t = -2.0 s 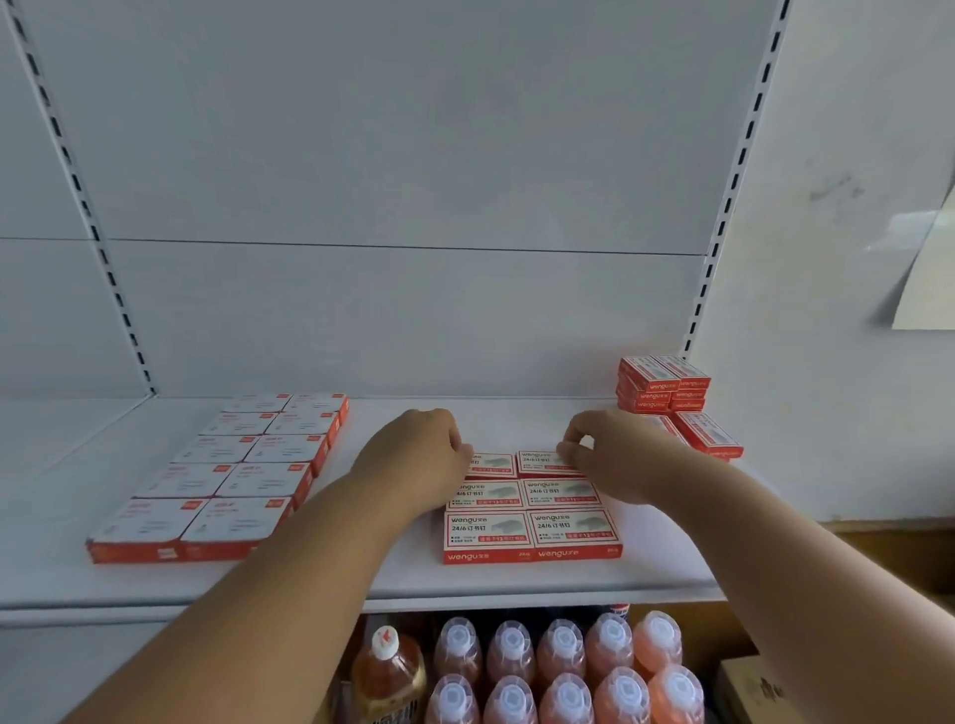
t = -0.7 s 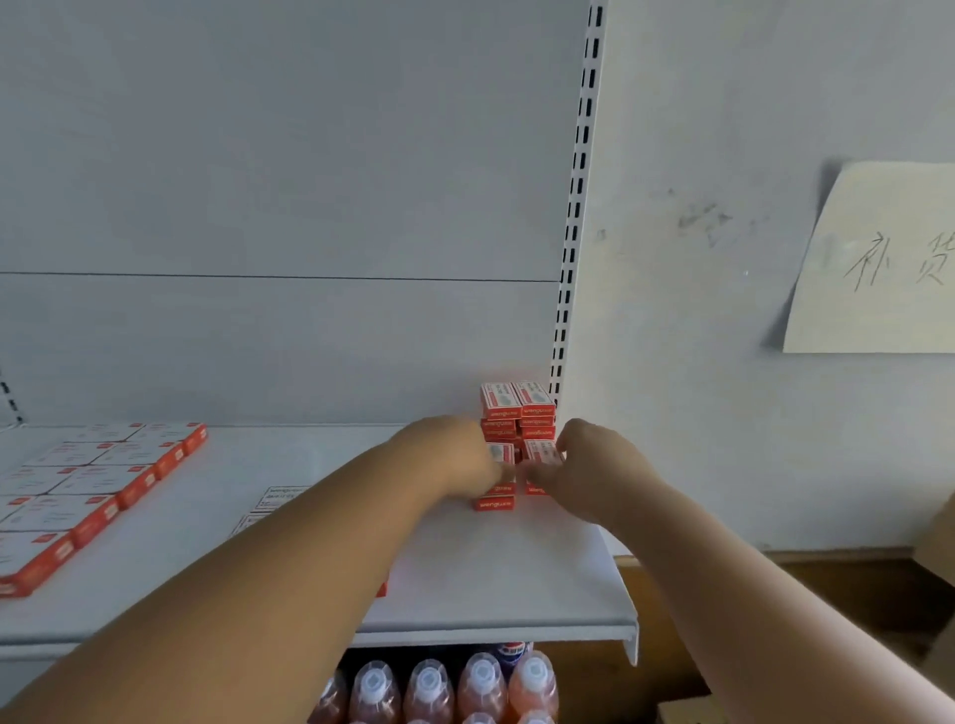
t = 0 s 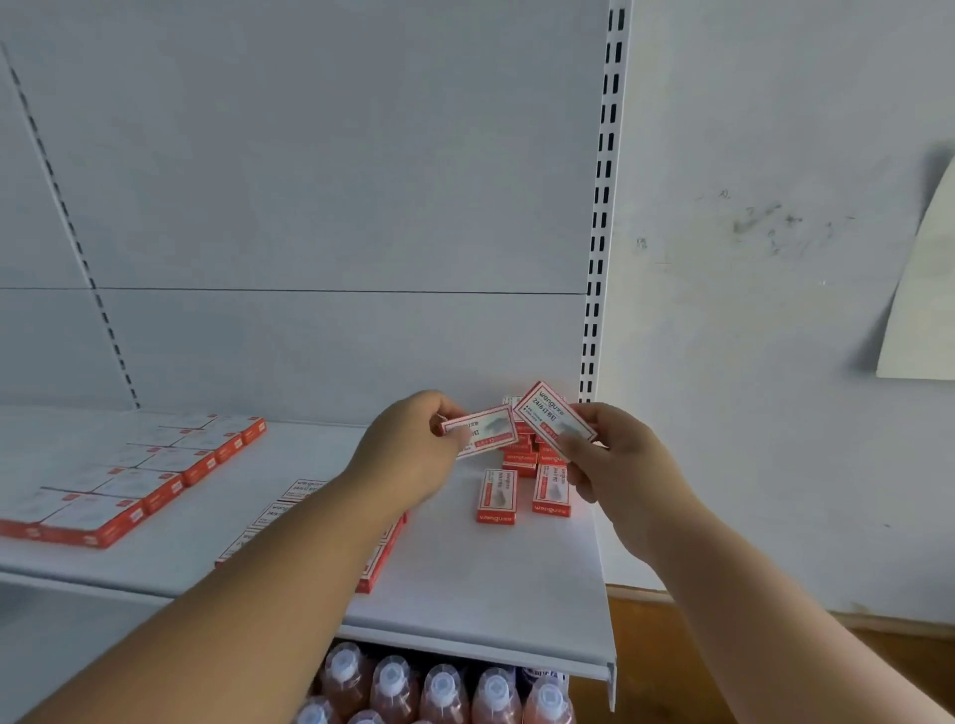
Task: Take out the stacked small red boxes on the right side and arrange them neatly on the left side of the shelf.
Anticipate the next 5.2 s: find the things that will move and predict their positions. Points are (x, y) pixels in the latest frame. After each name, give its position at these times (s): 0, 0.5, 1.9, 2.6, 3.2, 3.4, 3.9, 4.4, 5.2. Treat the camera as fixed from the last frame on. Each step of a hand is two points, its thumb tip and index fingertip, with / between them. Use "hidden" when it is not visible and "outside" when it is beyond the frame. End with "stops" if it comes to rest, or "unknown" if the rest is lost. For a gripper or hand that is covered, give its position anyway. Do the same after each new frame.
small red and white staple box: (480, 431) (314, 454) hidden (332, 469) stops
small red and white staple box: (555, 419) (392, 455) hidden hidden (392, 474) stops
small red and white staple box: (498, 494) (498, 494) (498, 494) (511, 485) (413, 389) (337, 376) (341, 405) (357, 450) (364, 452)
small red and white staple box: (552, 488) (552, 488) (552, 488) (559, 485) (487, 407) (440, 397) (420, 408) (419, 453) (409, 456)
left hand: (463, 423)/(466, 423) (301, 429)/(304, 428) (430, 452)/(438, 453) (500, 497)/(487, 473) (397, 407)/(393, 382) (346, 408)/(331, 350) (332, 393)/(319, 381) (355, 435)/(335, 445) (351, 434)/(341, 441)
right hand: (564, 433)/(549, 418) (416, 439)/(413, 437) (520, 452)/(515, 460) (556, 504)/(575, 503) (497, 426)/(502, 409) (449, 412)/(443, 395) (425, 404)/(433, 396) (434, 444)/(435, 452) (415, 441)/(435, 451)

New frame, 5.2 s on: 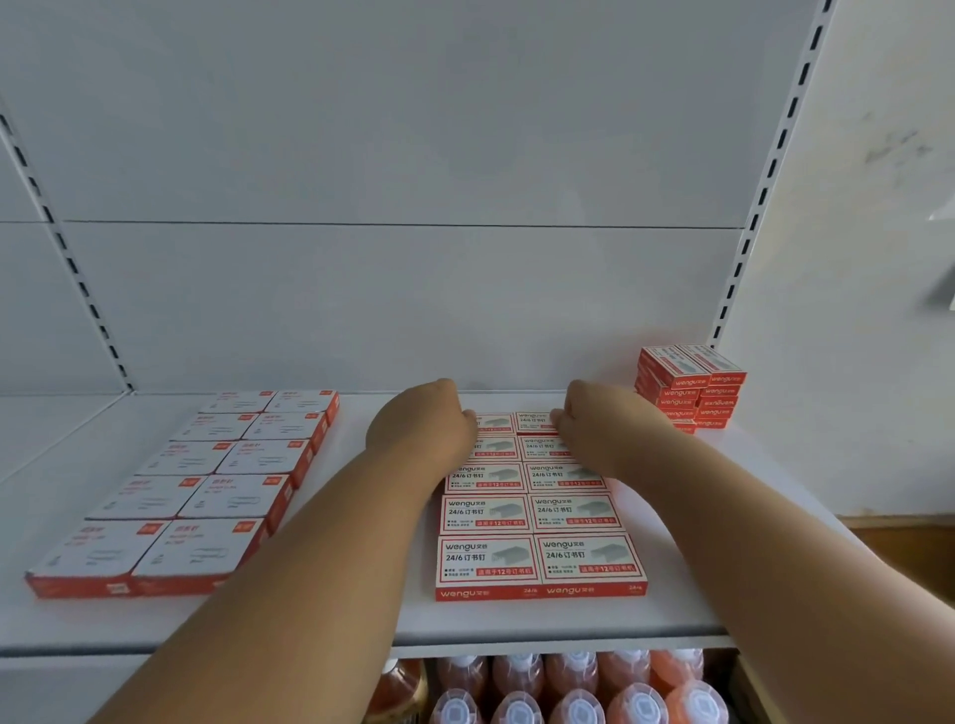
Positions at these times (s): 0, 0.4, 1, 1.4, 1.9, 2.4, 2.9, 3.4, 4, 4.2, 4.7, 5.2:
small red and white staple box: (673, 364) (673, 364) (672, 362) (671, 360) (649, 363) (632, 303) (474, 455) (473, 504) (462, 511) (459, 527) (478, 531) (488, 531)
small red and white staple box: (712, 363) (712, 363) (712, 363) (706, 360) (719, 354) (732, 314) (592, 458) (591, 524) stops
left hand: (466, 403)/(451, 413) (477, 390)/(464, 389) (552, 379)/(568, 371) (680, 351)/(647, 388) (647, 366)/(643, 383) (642, 329)/(630, 303) (473, 468)/(462, 450) (483, 505)/(452, 464) (470, 507)/(428, 534) (479, 531)/(395, 556) (464, 532)/(467, 494) (496, 531)/(486, 488)
right hand: (554, 405)/(570, 415) (581, 392)/(581, 393) (644, 357)/(623, 358) (703, 354)/(716, 358) (743, 366)/(721, 371) (723, 342)/(711, 324) (618, 470)/(597, 462) (608, 504)/(588, 505) (604, 554)/(594, 512) (602, 556)/(594, 517) (606, 558)/(594, 518) (610, 539)/(601, 495)

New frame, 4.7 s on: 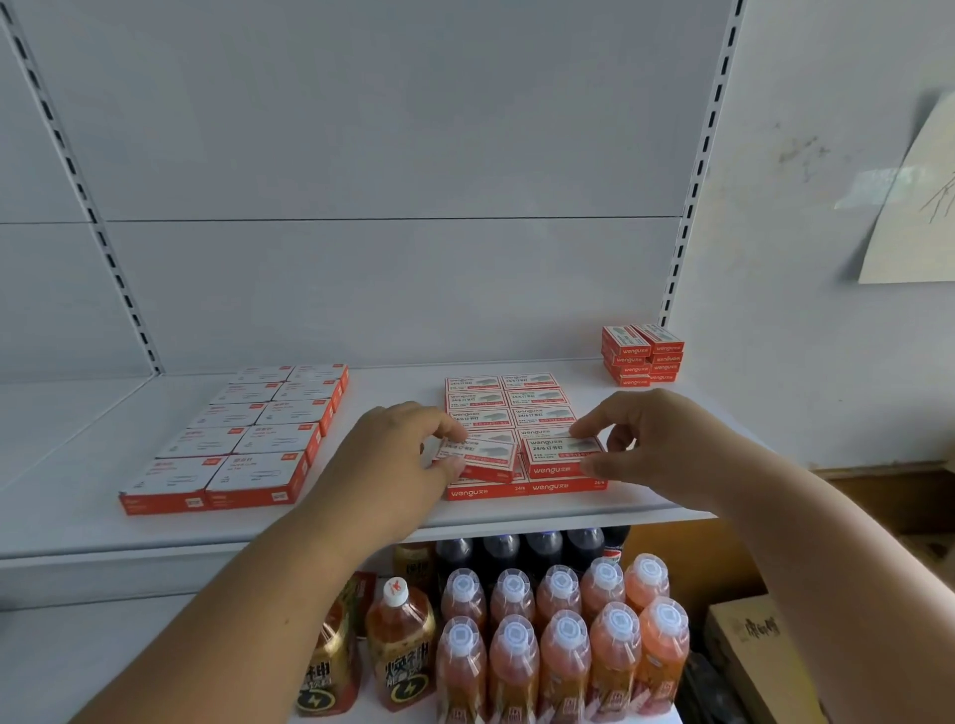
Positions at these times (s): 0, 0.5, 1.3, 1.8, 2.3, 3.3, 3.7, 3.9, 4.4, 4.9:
small red and white staple box: (625, 339) (625, 339) (628, 337) (618, 293) (501, 340) (483, 428) stops
small red and white staple box: (660, 337) (660, 337) (666, 332) (674, 289) (591, 320) (553, 423) stops
small red and white staple box: hidden hidden hidden (623, 347) (623, 347) (623, 347) (623, 347) (623, 347) (622, 330) (585, 290)
small red and white staple box: hidden hidden hidden (657, 346) (657, 346) (657, 346) (657, 346) (657, 346) (664, 333) (637, 290)
left hand: (467, 450)/(468, 423) (492, 445)/(482, 415) (632, 335)/(604, 356) (608, 306)/(609, 299) (473, 339)/(496, 329) (469, 409)/(483, 411) (576, 353)/(583, 353) (618, 339)/(611, 349) (614, 336)/(618, 338) (578, 307)/(585, 295)
right hand: (576, 463)/(566, 434) (579, 449)/(572, 420) (665, 339)/(700, 346) (675, 305)/(664, 299) (606, 318)/(596, 322) (560, 398)/(552, 409) (638, 351)/(641, 350) (667, 340)/(668, 337) (687, 336)/(671, 336) (655, 303)/(642, 299)

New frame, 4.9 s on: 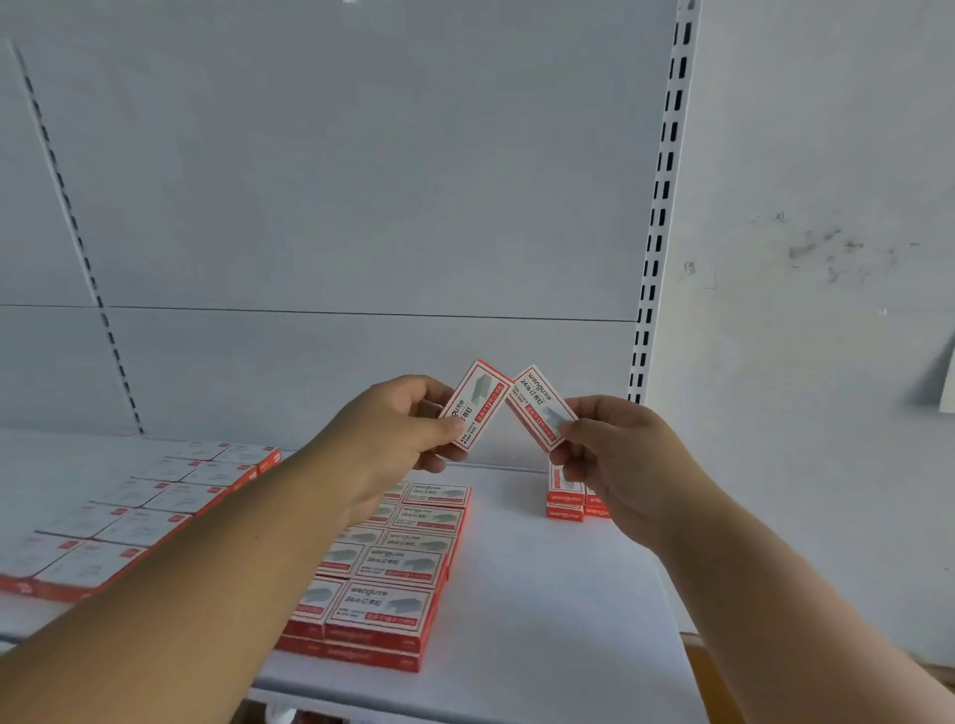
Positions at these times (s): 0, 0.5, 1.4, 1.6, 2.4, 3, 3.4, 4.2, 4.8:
small red and white staple box: (475, 405) (353, 478) (352, 519) stops
small red and white staple box: (543, 409) (456, 491) (420, 525) stops
small red and white staple box: (566, 482) (566, 482) (566, 482) (566, 482) (568, 479) (528, 409) (379, 448) (351, 487) (368, 494)
small red and white staple box: (600, 485) (600, 485) (600, 485) (601, 484) (602, 478) (585, 411) (465, 452) (447, 492) (434, 499)
left hand: (454, 425)/(466, 412) (333, 468)/(334, 467) (338, 509)/(347, 513) (376, 486)/(391, 483) (564, 472)/(548, 489) (530, 423)/(525, 391) (381, 455)/(387, 432) (345, 467)/(349, 473) (364, 486)/(361, 489)
right hand: (560, 427)/(544, 422) (481, 487)/(465, 484) (426, 514)/(429, 519) (473, 477)/(469, 480) (594, 484)/(634, 494) (579, 423)/(600, 383) (440, 456)/(477, 413) (452, 473)/(442, 482) (438, 479)/(442, 488)

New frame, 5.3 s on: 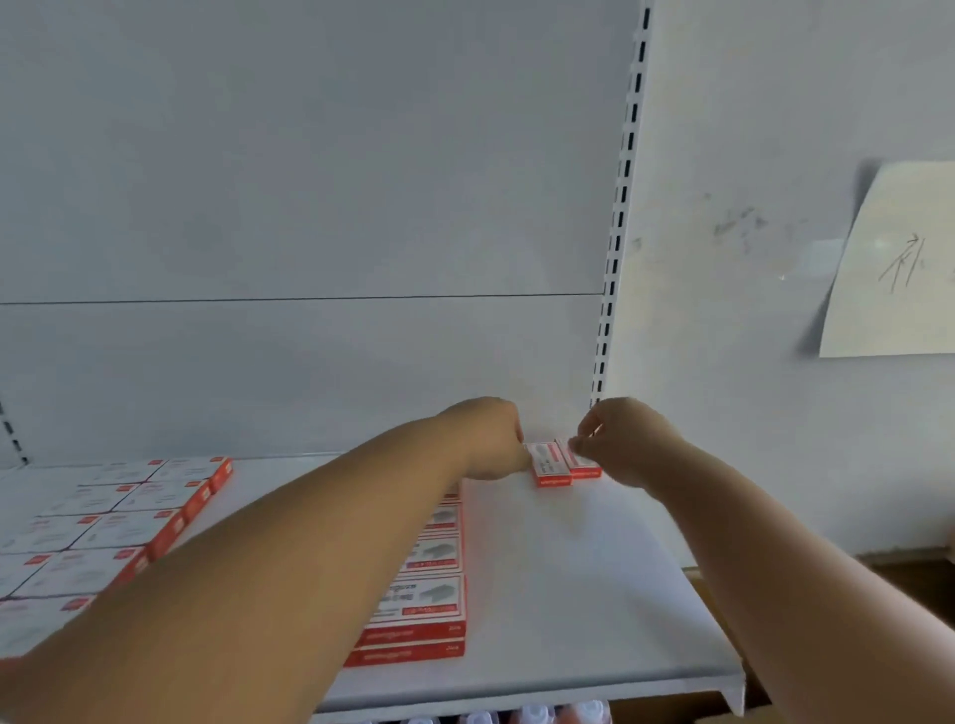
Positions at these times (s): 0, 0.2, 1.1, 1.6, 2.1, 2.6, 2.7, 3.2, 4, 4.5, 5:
small red and white staple box: (548, 463) (550, 462) (433, 340) (354, 404) (365, 465) (374, 472) (374, 472) (360, 468) stops
small red and white staple box: (580, 461) (578, 454) (506, 348) (449, 409) (430, 467) (431, 469) (431, 469) (423, 466) stops
left hand: (532, 457)/(516, 445) (547, 481)/(532, 424) (454, 390)/(426, 299) (347, 412)/(351, 367) (333, 438)/(354, 449) (340, 451)/(333, 464) (343, 452)/(334, 462) (329, 476)/(294, 510) (318, 642)/(277, 605) (314, 638)/(308, 590) (302, 526)/(287, 585)
right hand: (574, 440)/(585, 445) (570, 467)/(570, 425) (483, 394)/(502, 312) (444, 421)/(451, 384) (442, 456)/(425, 463) (435, 452)/(451, 472) (434, 452)/(449, 472) (442, 483)/(479, 512) (408, 642)/(472, 606) (427, 632)/(435, 595) (452, 519)/(484, 575)

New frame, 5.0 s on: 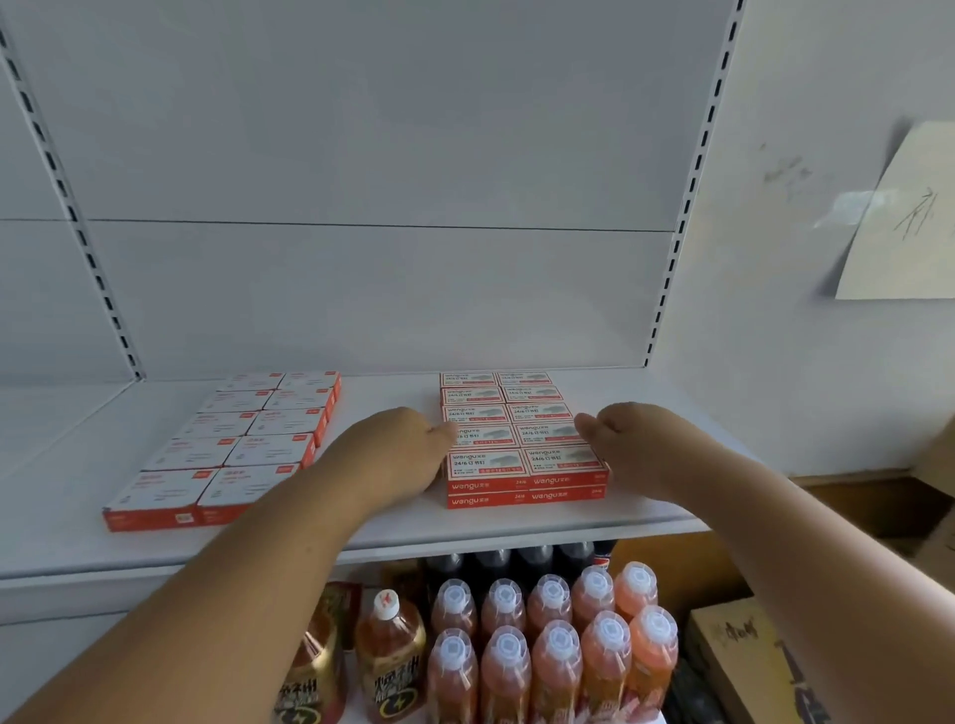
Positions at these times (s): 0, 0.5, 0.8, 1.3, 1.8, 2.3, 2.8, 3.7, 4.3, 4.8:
left hand: (454, 415)/(437, 464) (463, 428)/(443, 472) (461, 425)/(440, 457) (457, 430)/(435, 470) (456, 408)/(432, 447) (450, 391)/(429, 435) (450, 386)/(434, 421) (450, 371)/(428, 402) (476, 367)/(483, 369) (483, 370)/(492, 371)
right hand: (575, 410)/(599, 455) (568, 414)/(593, 461) (556, 412)/(587, 458) (566, 429)/(595, 469) (565, 404)/(586, 454) (556, 387)/(577, 431) (548, 383)/(573, 425) (538, 367)/(550, 384) (511, 370)/(507, 378) (510, 372)/(505, 383)

